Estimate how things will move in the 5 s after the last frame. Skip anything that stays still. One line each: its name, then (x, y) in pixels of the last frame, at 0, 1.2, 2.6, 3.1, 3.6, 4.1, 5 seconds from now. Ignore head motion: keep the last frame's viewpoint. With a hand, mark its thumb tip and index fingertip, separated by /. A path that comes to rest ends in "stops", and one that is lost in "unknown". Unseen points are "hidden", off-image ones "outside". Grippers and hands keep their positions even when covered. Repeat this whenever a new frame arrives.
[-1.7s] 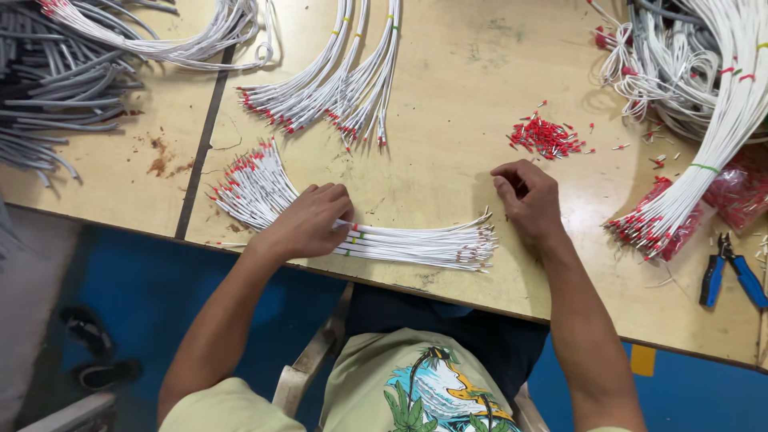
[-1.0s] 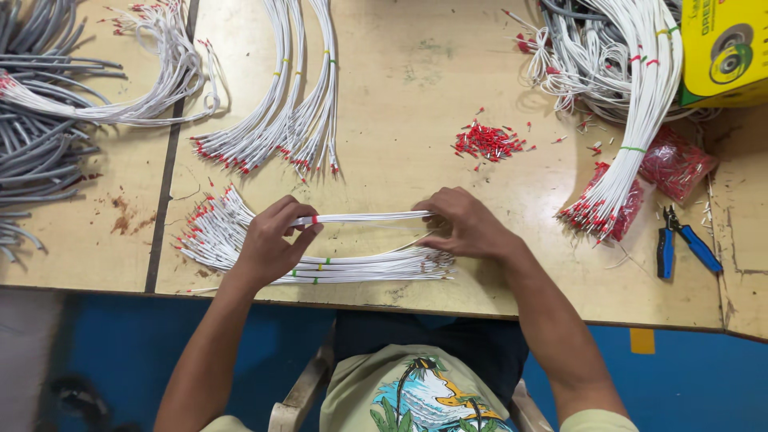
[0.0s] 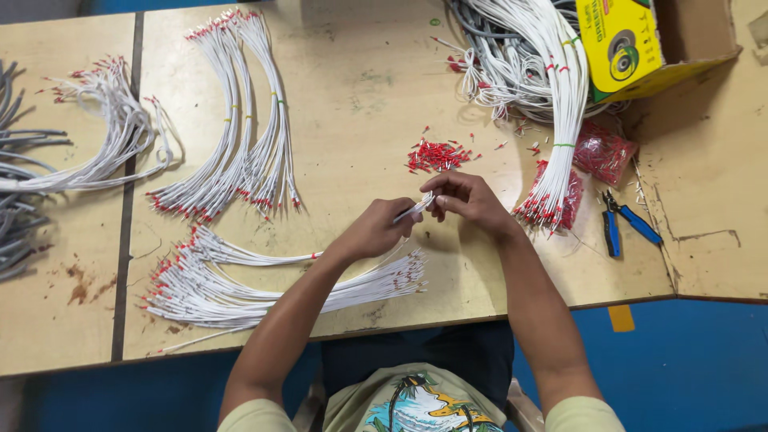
left hand: (416, 216)/(417, 219) (406, 213)/(413, 224) (403, 214)/(403, 216) (400, 205)/(407, 205) (400, 203)/(409, 209) (405, 204)/(412, 203) (419, 219)/(421, 221)
right hand: (437, 202)/(426, 191) (444, 200)/(442, 191) (428, 214)/(424, 213) (402, 230)/(400, 227) (387, 239)/(387, 242) (408, 218)/(410, 216) (438, 197)/(434, 201)

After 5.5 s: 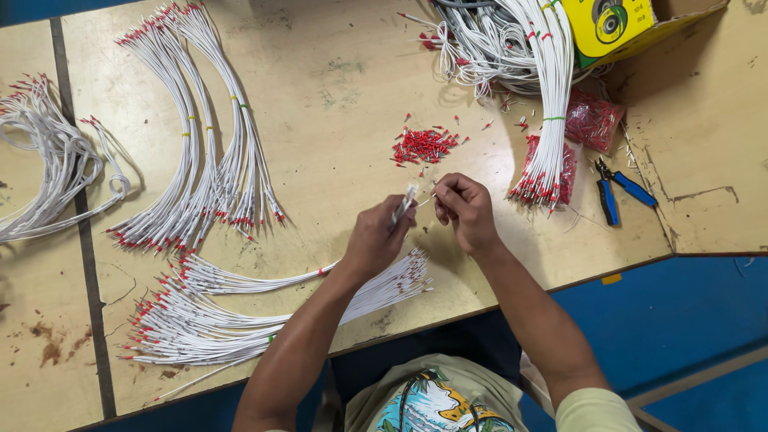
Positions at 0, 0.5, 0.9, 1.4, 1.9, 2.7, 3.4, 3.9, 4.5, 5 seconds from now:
left hand: (413, 213)/(411, 205) (398, 198)/(412, 197) (405, 203)/(419, 213) (401, 199)/(417, 212) (402, 198)/(413, 213) (403, 200)/(416, 212) (420, 209)/(429, 212) (422, 207)/(426, 214) (423, 206)/(431, 212) (435, 224)/(437, 233)
right hand: (442, 187)/(439, 193) (403, 228)/(400, 224) (394, 248)/(392, 244) (389, 260)/(390, 258) (393, 253)/(391, 247) (392, 263)/(390, 231) (445, 192)/(434, 191) (452, 178)/(438, 186) (445, 187)/(430, 184) (437, 224)/(438, 214)

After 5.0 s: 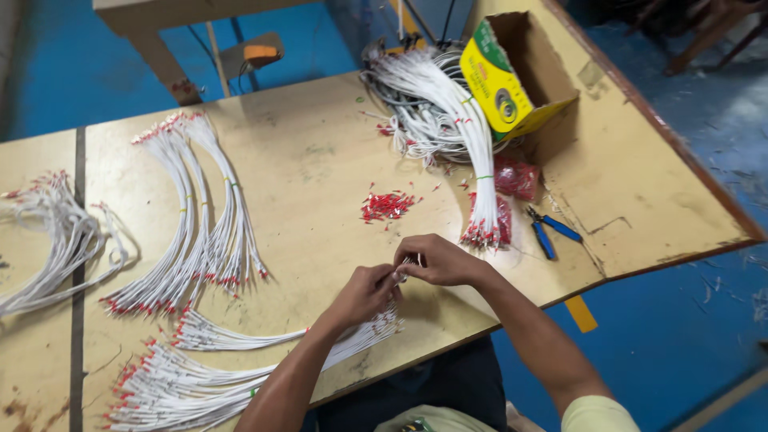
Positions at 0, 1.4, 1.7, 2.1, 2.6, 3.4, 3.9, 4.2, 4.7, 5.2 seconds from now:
white wire bundle with red band: (306, 331) (262, 383) (253, 378) (267, 387) (293, 418) (326, 386) (316, 409) (311, 416) (334, 431) outside
left hand: (399, 275)/(402, 284) (397, 399)/(402, 388) (391, 409)/(393, 403) (390, 411)/(388, 411) (378, 399)/(376, 400) (428, 365)/(426, 372) outside outside outside (443, 408)/(435, 408)
right hand: (401, 275)/(401, 266) (413, 403)/(426, 391) (428, 425)/(440, 415) outside/(437, 430) (460, 331)/(474, 347) (433, 358)/(441, 359) (441, 425)/(456, 417) (438, 430)/(451, 428) outside (487, 370)/(498, 389)

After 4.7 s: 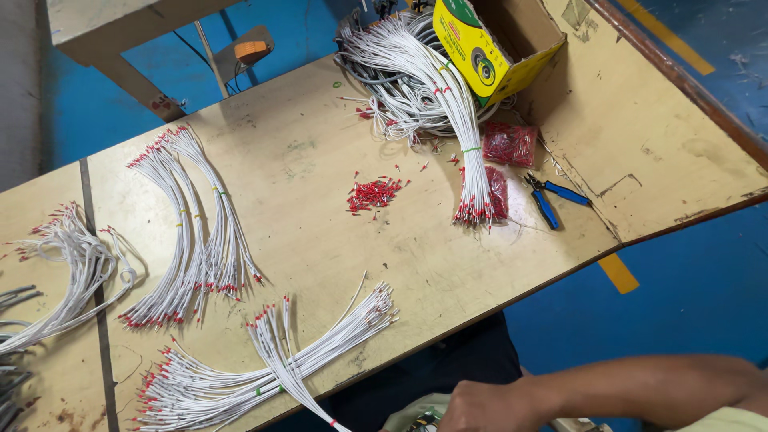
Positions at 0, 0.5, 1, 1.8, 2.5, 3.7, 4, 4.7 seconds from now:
white wire bundle with red band: (334, 424) (333, 429) (340, 391) (333, 415) (335, 403) (270, 348) (304, 355) (352, 302)
left hand: outside (434, 398)/(430, 396) (436, 356)/(437, 375) (416, 415)/outside (421, 393)/(421, 405) (402, 359)/(407, 366) (391, 251)/(407, 250) (382, 215)/(394, 216)
right hand: outside (489, 353)/(505, 369) (455, 312)/(462, 336) (484, 334)/(494, 344) (441, 385)/(443, 392) (481, 329)/(494, 346) (522, 239)/(517, 250) outside

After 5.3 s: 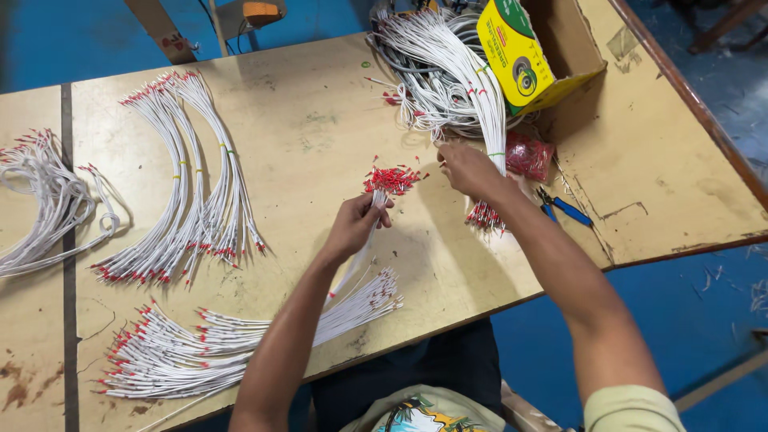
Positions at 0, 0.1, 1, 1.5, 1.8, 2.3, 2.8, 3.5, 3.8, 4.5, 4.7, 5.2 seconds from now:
white wire bundle with red band: (331, 294) (327, 295) (322, 301) stops
left hand: (385, 200)/(394, 203) (383, 203)/(391, 208) (350, 206)/(357, 198) (356, 202)/(361, 198) (367, 206)/(371, 203) (372, 218)/(367, 211) (372, 220)/(371, 212) (373, 219)/(370, 210) (374, 219)/(369, 215) (375, 217)/(371, 210) stops
right hand: (437, 170)/(437, 156) (437, 168)/(440, 157) (339, 199)/(339, 180) (379, 174)/(380, 168) (392, 174)/(394, 169) (384, 191)/(384, 187) (388, 194)/(385, 192) (383, 206)/(385, 203) (404, 186)/(402, 180) (401, 205)/(409, 203) (395, 199)/(396, 196) (395, 198)/(390, 195)

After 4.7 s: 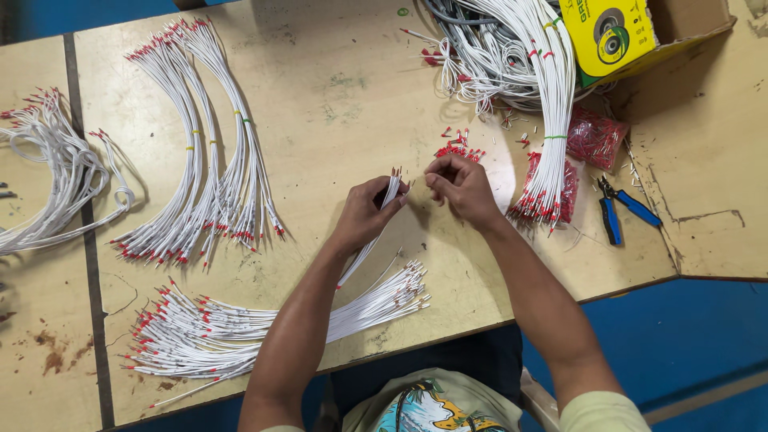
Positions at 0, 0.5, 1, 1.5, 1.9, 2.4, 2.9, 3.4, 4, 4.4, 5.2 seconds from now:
right hand: (428, 178)/(429, 174) (428, 176)/(423, 172) (419, 184)/(419, 178) (413, 180)/(414, 177) (436, 160)/(440, 154) (453, 201)/(459, 196) (430, 175)/(426, 168) (435, 166)/(430, 160) (434, 170)/(429, 166) (429, 177)/(427, 171) (440, 180)/(446, 178)

